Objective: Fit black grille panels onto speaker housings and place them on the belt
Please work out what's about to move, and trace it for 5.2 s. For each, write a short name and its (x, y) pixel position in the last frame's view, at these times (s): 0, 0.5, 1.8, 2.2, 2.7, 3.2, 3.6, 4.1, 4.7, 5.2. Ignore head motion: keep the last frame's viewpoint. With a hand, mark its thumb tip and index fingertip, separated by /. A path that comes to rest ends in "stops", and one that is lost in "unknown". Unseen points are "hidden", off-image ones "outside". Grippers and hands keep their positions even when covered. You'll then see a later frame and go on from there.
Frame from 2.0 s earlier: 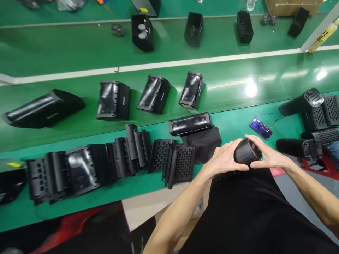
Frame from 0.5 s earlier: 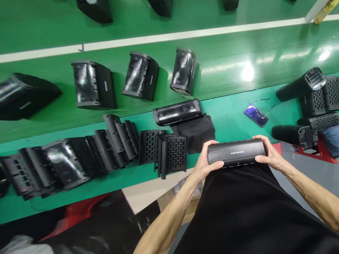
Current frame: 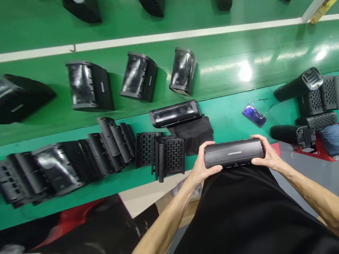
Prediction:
black speaker with fitted grille: (234, 153) (232, 153) (232, 145) (229, 142) (235, 149) (231, 150) (232, 149) (233, 158) (225, 148) (237, 66)
left hand: (222, 166)/(212, 142) (219, 168)/(210, 140) (219, 152)/(211, 139) (225, 155)/(219, 151) (225, 156)/(222, 151) (229, 159)/(218, 154) (228, 158)/(220, 153) (207, 154)/(219, 165) (210, 155)/(202, 143) (191, 144)/(192, 145)
right hand: (252, 161)/(252, 137) (254, 159)/(250, 135) (248, 141)/(245, 132) (238, 129)/(236, 125) (245, 138)/(242, 136) (244, 135)/(241, 129) (243, 134)/(240, 127) (248, 138)/(239, 130) (242, 147)/(236, 129) (253, 75)/(246, 80)

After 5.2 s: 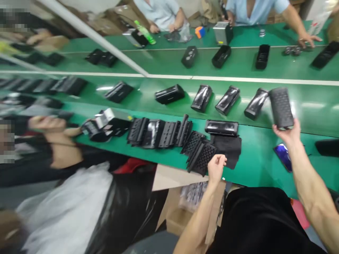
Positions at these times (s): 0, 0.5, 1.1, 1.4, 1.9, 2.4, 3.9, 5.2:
black speaker with fitted grille: (281, 108) (298, 105) stops
black perforated grille panel: (203, 159) (205, 159) (207, 158) (208, 159) (204, 167) (229, 173) (243, 170) (247, 161)
black mesh cloth piece: hidden hidden (227, 157) (237, 157) (239, 167) (231, 175) (244, 170) (247, 163)
left hand: (223, 155)/(222, 156) (202, 167)/(201, 177) (202, 170)/(203, 177) (201, 170)/(203, 176) (199, 179)/(201, 178) (220, 165)/(225, 161) (233, 163)/(233, 157) (234, 160)/(236, 150)
right hand: (295, 118)/(286, 120) (261, 138)/(264, 142) (232, 158)/(234, 161) (242, 155)/(245, 159) (238, 157)/(244, 158) (234, 165)/(229, 162) (259, 163)/(263, 167) (264, 159)/(265, 157)

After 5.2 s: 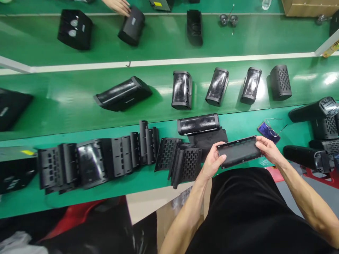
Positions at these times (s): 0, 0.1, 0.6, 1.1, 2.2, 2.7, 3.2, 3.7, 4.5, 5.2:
black speaker housing: (251, 85) (251, 85) (251, 85) (251, 85) (272, 112) (235, 154) (234, 154) (231, 147) (225, 168) (233, 179)
black perforated grille panel: (239, 152) (239, 149) (228, 124) (207, 111) (213, 143) (207, 155) hidden hidden hidden (234, 188)
black mesh cloth piece: (239, 152) (239, 150) (231, 130) (214, 122) (219, 142) hidden hidden hidden hidden hidden
left hand: (227, 155)/(224, 143) (226, 154)/(224, 142) (207, 138)/(223, 127) (211, 130)/(217, 117) (213, 154)/(223, 135) (224, 168)/(234, 142) (225, 157)/(234, 136) (211, 143)/(210, 117) unknown
right hand: (255, 143)/(254, 141) (255, 142)/(253, 140) (246, 123)/(246, 123) (263, 84)/(263, 89) (280, 124)/(269, 110) (245, 160)/(244, 119) (242, 156)/(243, 120) (249, 155)/(259, 132) (243, 169)/(241, 135) (259, 185)/(254, 153)

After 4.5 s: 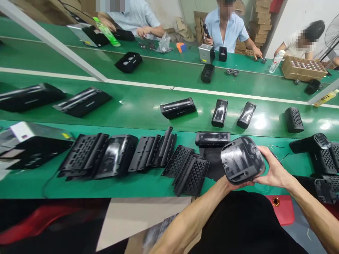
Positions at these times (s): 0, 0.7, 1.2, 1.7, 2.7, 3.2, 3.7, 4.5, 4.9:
black speaker housing: (243, 162) (245, 176) (248, 172) (252, 162) (271, 121) (280, 121) stops
black perforated grille panel: hidden (243, 192) (246, 186) (250, 166) (272, 135) (283, 120) stops
black perforated grille panel: (194, 176) (194, 176) (194, 176) (194, 176) (194, 176) (194, 176) (200, 181) (231, 174) (234, 173)
black mesh cloth piece: hidden hidden hidden hidden (223, 166) (223, 166) (231, 172) (233, 170) (236, 171)
right hand: (251, 179)/(252, 146) (265, 198)/(259, 171) (260, 185)/(260, 170) (263, 177)/(262, 170) (284, 121)/(275, 126) (229, 179)/(234, 181) (241, 167)/(246, 169) (243, 162)/(255, 169) (243, 165)/(244, 167)

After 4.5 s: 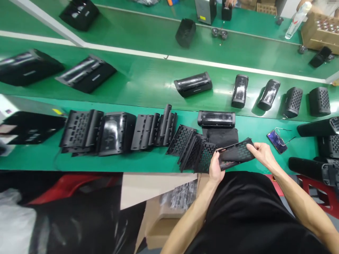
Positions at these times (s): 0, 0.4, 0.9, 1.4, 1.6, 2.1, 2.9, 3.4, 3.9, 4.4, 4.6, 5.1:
black speaker housing: (269, 95) (269, 95) (269, 95) (269, 95) (269, 95) (269, 95) (269, 95) (269, 95) (269, 95) (271, 68) (280, 64) (266, 103)
black perforated grille panel: (234, 155) (238, 155) (241, 155) (242, 154) (243, 154) (243, 152) (242, 151) (244, 148) (242, 145) (233, 116) (233, 115) (239, 126)
black mesh cloth piece: (237, 152) (240, 153) (241, 155) (242, 156) (242, 155) (242, 153) (241, 152) (243, 150) (240, 149) (231, 123) (232, 120) (239, 127)
left hand: (219, 151)/(222, 149) (223, 148)/(225, 148) (232, 152)/(228, 149) (228, 153)/(228, 146) (228, 151)/(227, 145) (229, 149)/(228, 145) (229, 150)/(228, 143) (227, 145)/(229, 142) (234, 134)/(244, 143) (222, 113)/(239, 118) (223, 109)/(242, 113) (226, 119)/(247, 120)
right hand: (247, 145)/(260, 152) (249, 149)/(249, 150) (251, 149)/(256, 149) (253, 148)/(255, 152) (254, 147)/(259, 152) (254, 147)/(258, 151) (255, 151)/(256, 150) (258, 146)/(257, 147) unknown

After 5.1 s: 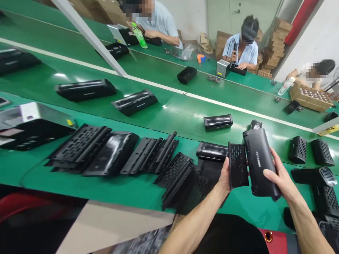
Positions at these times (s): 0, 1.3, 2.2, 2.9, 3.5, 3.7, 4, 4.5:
black speaker housing: (262, 162) (261, 179) (267, 171) (253, 206) (253, 206) (251, 209) (250, 208) (251, 205)
black perforated grille panel: (238, 165) hidden hidden hidden hidden hidden hidden (248, 204)
left hand: (228, 156)/(246, 159) (236, 172)/(236, 136) (241, 174)/(249, 168) (228, 207)/(229, 178) (231, 207)/(230, 183) (231, 209)/(229, 183) (232, 209)/(228, 186) (235, 192)/(233, 176)
right hand: (264, 169)/(269, 148) (269, 199)/(280, 174) (256, 194)/(267, 164) (266, 226)/(266, 196) (265, 223)/(265, 201) (263, 227)/(262, 203) (262, 226)/(262, 204) (265, 210)/(258, 204)

